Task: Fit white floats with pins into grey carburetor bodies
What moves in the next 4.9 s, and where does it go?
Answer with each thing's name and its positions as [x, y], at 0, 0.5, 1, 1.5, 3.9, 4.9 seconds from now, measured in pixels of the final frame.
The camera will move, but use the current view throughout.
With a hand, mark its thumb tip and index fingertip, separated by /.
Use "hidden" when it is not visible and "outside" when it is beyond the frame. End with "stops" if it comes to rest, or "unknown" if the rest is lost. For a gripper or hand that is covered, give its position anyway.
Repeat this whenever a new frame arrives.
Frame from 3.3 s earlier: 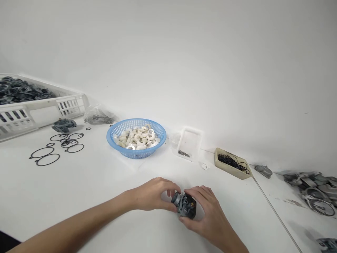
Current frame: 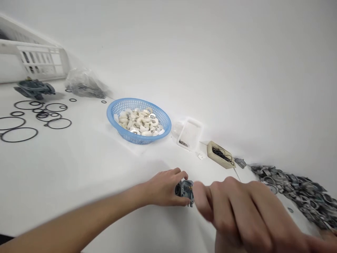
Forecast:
grey carburetor body: [185, 191] [185, 196] [184, 196] [182, 196] [201, 196] [193, 194]
white plastic float: hidden hidden hidden [175, 141] [191, 182] [190, 190]
left hand: [188, 203]/[187, 186] [182, 204]/[181, 186] [186, 207]/[179, 185] [192, 192]/[181, 175] [192, 192]/[193, 175] [193, 206]/[192, 187]
right hand: outside [149, 118]/[163, 125] [153, 126]/[155, 123] [178, 148]/[177, 147] [249, 213]/[244, 207] [200, 152]/[198, 153]

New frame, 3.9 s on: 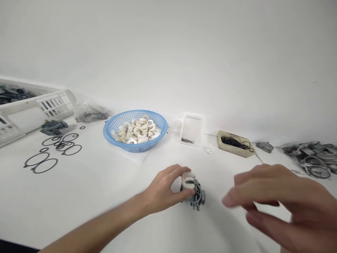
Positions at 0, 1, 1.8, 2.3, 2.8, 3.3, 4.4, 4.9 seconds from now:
grey carburetor body: [194, 195] [190, 193] [186, 195] [187, 194] [193, 196] [196, 190] stops
white plastic float: [188, 180] [189, 188] [185, 190] [186, 190] [194, 191] [196, 187] stops
left hand: [193, 191]/[192, 172] [199, 206]/[197, 185] [201, 213]/[197, 184] [197, 207]/[196, 184] [193, 192]/[197, 184] [194, 198]/[201, 196] [201, 219]/[206, 212] unknown
right hand: [244, 209]/[229, 202] [203, 145]/[202, 148] [184, 139]/[186, 138] [199, 168]/[201, 170] [200, 196]/[204, 198] [197, 207]/[201, 208] [244, 165]/[221, 174] [247, 209]/[194, 216]

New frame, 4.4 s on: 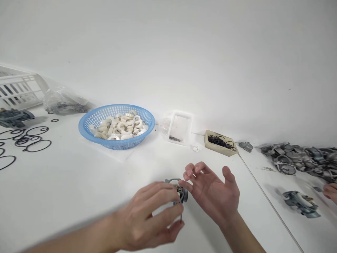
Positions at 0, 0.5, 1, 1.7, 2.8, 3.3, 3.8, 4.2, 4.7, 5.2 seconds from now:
thin metal pin: [181, 218] hidden hidden [192, 249] hidden hidden [192, 250] [180, 201] [183, 185] hidden
right hand: [225, 164]/[202, 173] [223, 210]/[169, 220] [233, 180]/[190, 199] [237, 170]/[202, 183] [240, 192]/[190, 203] [217, 174]/[184, 192] [229, 173]/[195, 187] [181, 194]/[183, 207] [183, 183]/[185, 190] [179, 178]/[181, 185]

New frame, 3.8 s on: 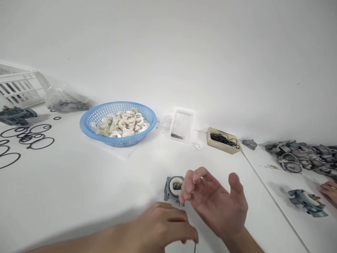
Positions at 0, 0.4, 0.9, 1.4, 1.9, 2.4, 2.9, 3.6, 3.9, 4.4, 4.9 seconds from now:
thin metal pin: [195, 247] [183, 199] [186, 183] hidden hidden hidden hidden hidden [186, 178] stops
left hand: outside/[195, 252] [181, 201]/[185, 194] [178, 195]/[185, 176] [178, 194]/[181, 181] [179, 195]/[180, 181] [178, 194]/[179, 180] [177, 195]/[184, 175] [180, 195]/[184, 177] [181, 195]/[186, 181] [180, 195]/[182, 183] [180, 194]/[183, 182]
right hand: [234, 171]/[198, 185] [184, 191]/[186, 205] [186, 180]/[187, 188] [182, 176]/[183, 183] [183, 177]/[185, 183] [183, 177]/[185, 184] [183, 178]/[183, 184] [183, 176]/[183, 180] [186, 177]/[186, 179] stops

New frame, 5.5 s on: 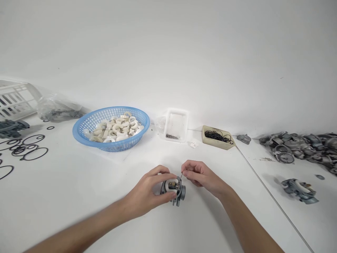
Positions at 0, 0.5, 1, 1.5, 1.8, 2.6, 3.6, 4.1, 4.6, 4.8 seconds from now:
thin metal pin: [182, 176] [180, 179] [181, 179] [182, 180] [180, 181] stops
right hand: [181, 172]/[183, 176] [180, 176]/[182, 181] [180, 176]/[182, 181] [180, 178]/[182, 183] [179, 178]/[181, 183] [178, 177]/[181, 182] [178, 177]/[180, 181] [177, 180]/[179, 183] stops

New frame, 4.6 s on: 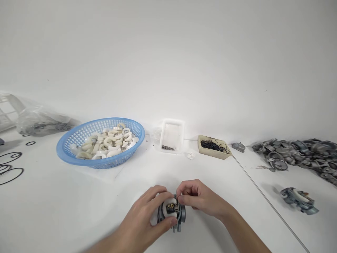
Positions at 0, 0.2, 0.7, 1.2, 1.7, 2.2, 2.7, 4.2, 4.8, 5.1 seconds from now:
left hand: [171, 216]/[173, 200] [170, 215]/[174, 200] [171, 217]/[175, 201] [171, 218]/[174, 203] [172, 217]/[173, 204] [172, 217]/[174, 202] [172, 216]/[174, 200] [175, 219]/[178, 201] [174, 217]/[180, 201] [173, 218]/[180, 199]
right hand: [175, 201]/[179, 203] [176, 201]/[178, 204] [178, 199]/[177, 205] [180, 200]/[178, 207] [181, 215]/[178, 205] [180, 212]/[179, 207] [183, 217]/[179, 205] [177, 197]/[181, 208] [179, 196]/[182, 205] [180, 195]/[183, 203]

